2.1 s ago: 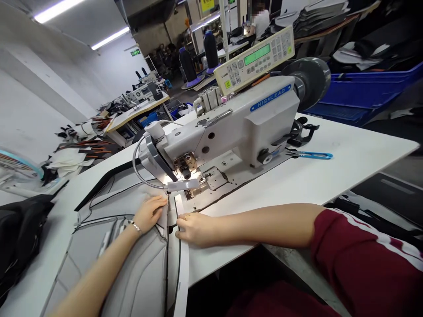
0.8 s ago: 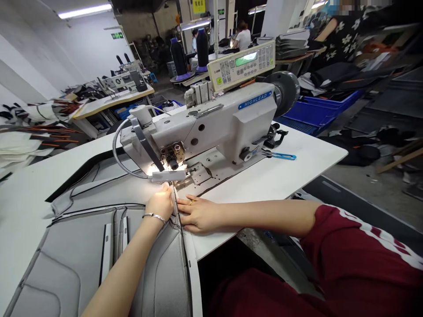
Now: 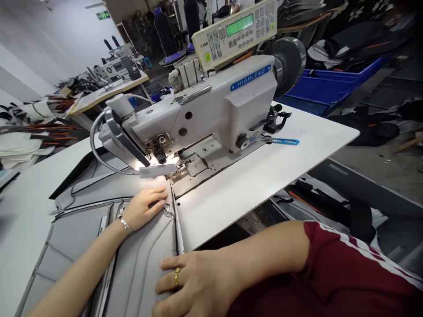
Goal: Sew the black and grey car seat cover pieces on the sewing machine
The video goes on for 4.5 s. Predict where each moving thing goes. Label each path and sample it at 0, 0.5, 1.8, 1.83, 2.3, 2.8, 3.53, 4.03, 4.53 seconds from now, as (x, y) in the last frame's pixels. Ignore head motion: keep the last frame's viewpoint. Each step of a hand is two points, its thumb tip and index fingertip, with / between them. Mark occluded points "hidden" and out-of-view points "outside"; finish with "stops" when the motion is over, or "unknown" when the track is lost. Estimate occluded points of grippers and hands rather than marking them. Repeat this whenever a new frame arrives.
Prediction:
grey and black car seat cover: (112, 238) (120, 224) (121, 228) (120, 229) (116, 229) (125, 235) (117, 242) (116, 239) (118, 238)
long white plastic strip: (181, 238) (191, 271) (192, 282) (193, 285) (195, 291) (195, 284) (205, 279) (207, 278) (207, 281)
left hand: (165, 201)/(169, 196) (173, 215)/(175, 208) (174, 219)/(169, 202) (174, 220)/(168, 203) (164, 194)/(170, 187) (158, 192)/(169, 189) (165, 193)/(170, 186) (166, 191)/(171, 184) (169, 192)/(173, 187)
right hand: outside (184, 248)/(187, 249) (180, 246)/(185, 251) (180, 248)/(186, 253) (178, 254)/(184, 256) (180, 251)/(188, 257) (191, 241)/(198, 246) (192, 237)/(196, 243) (192, 241)/(199, 246)

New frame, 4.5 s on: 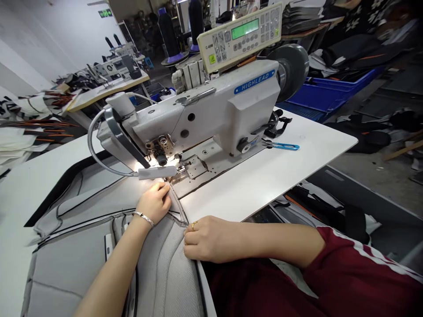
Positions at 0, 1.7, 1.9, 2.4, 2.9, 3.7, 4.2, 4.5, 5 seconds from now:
grey and black car seat cover: (112, 242) (118, 191) (115, 219) (117, 223) (119, 212) (119, 222) (119, 218) (117, 222) (121, 228)
long white plastic strip: (206, 291) hidden (195, 276) (197, 288) (195, 272) (202, 290) (202, 276) (200, 272) (203, 289)
right hand: (191, 246)/(198, 252) (183, 234)/(188, 230) (185, 251)/(194, 245) (188, 268)/(194, 262) (190, 251)/(201, 253) (194, 273)/(203, 270) (195, 256)/(204, 256) (194, 251)/(198, 247) (194, 257)/(200, 256)

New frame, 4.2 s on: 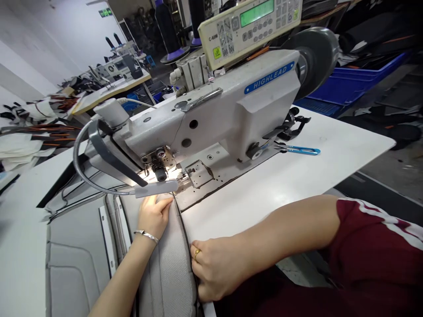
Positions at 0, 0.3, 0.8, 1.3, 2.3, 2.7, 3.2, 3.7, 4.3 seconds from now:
grey and black car seat cover: (116, 238) (114, 242) (117, 250) (119, 244) (116, 252) (122, 239) (121, 236) (113, 225) (111, 216)
long white plastic strip: (209, 309) (207, 302) outside (204, 307) outside outside outside (199, 298) (191, 276)
left hand: (169, 201)/(173, 199) (167, 196)/(170, 194) (172, 236)/(172, 220) (172, 216)/(173, 208) (171, 248)/(177, 228) (176, 251)/(178, 246) (174, 251)/(183, 235) (169, 233)/(178, 218) (164, 214)/(173, 205)
right hand: (201, 282)/(211, 284) (199, 275)/(204, 270) (200, 283)/(207, 282) (195, 269)/(203, 268) (188, 272)/(189, 269) (189, 283)/(188, 283) (191, 272)/(198, 275) (189, 263)/(196, 265) (184, 252)/(185, 248)

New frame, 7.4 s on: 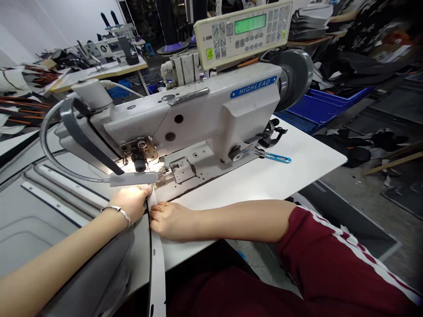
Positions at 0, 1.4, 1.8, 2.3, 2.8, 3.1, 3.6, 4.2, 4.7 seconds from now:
grey and black car seat cover: (69, 211) (5, 256) (31, 251) (16, 271) (40, 255) (48, 250) (62, 240) (75, 230) (56, 233)
long white plastic strip: (157, 260) hidden hidden hidden (174, 305) (168, 288) (164, 264) (163, 250) (164, 257)
left hand: (137, 202)/(147, 194) (56, 300)/(83, 276) (104, 302)/(96, 273) outside/(122, 286) (141, 209)/(147, 201) (143, 214)/(151, 203) (148, 206)/(153, 195) (152, 194)/(153, 196) (146, 196)/(148, 198)

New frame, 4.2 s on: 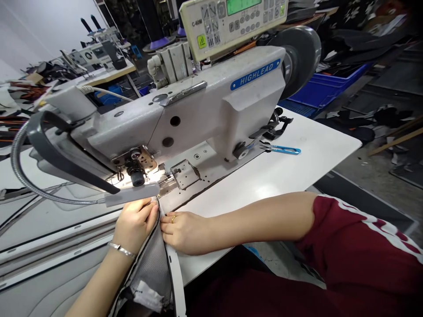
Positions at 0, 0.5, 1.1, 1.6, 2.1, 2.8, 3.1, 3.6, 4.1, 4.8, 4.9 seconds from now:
grey and black car seat cover: (73, 260) (50, 268) (33, 278) (35, 290) (45, 277) (50, 272) (50, 269) (54, 262) (52, 262) (56, 245) (52, 248)
long white plastic strip: (174, 269) (177, 275) outside outside outside (173, 308) (173, 305) (174, 297) (176, 300) (164, 279) (162, 278)
left hand: (156, 206)/(157, 207) (148, 210)/(151, 210) (103, 286)/(150, 253) (149, 236)/(150, 228) (152, 226)/(157, 211) (150, 208)/(155, 200) (149, 203)/(153, 198) (143, 194)/(145, 200) (136, 236)/(154, 216) (142, 210)/(153, 199) (143, 208)/(154, 197)
right hand: (165, 237)/(166, 235) (169, 236)/(162, 236) (135, 309)/(127, 271) (178, 279)/(184, 281) (172, 285)/(182, 286) (171, 263)/(178, 269) (169, 256)/(176, 262) (167, 241)/(172, 247) (167, 243)/(173, 249) (164, 228)/(167, 232) (164, 229)/(164, 232)

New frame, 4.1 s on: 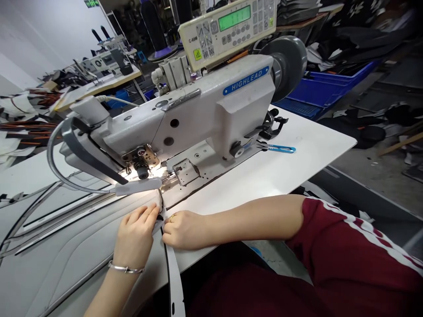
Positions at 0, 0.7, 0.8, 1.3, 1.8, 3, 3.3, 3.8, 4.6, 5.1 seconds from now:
grey and black car seat cover: (73, 242) (75, 230) (71, 232) (25, 226) (32, 250) (75, 220) (81, 221) (61, 245) (60, 266) (48, 306)
long white plastic strip: (174, 273) (164, 253) (162, 251) outside outside (168, 263) (168, 258) (180, 277) (174, 301) (174, 301)
left hand: (141, 226)/(157, 209) (147, 203)/(157, 194) (148, 202)/(157, 193) (95, 211)/(128, 202) (111, 225)/(132, 213) (138, 210)/(155, 196) (143, 207)/(154, 194) (147, 210)/(152, 205) (152, 201)/(157, 199) (151, 211)/(153, 206)
right hand: (169, 233)/(174, 238) (166, 220)/(169, 224) (166, 221)/(166, 224) (135, 241)/(132, 232) (153, 252)/(150, 253) (166, 227)/(170, 230) (165, 227)/(168, 226) (168, 234)/(173, 237) (168, 275)/(165, 270) outside

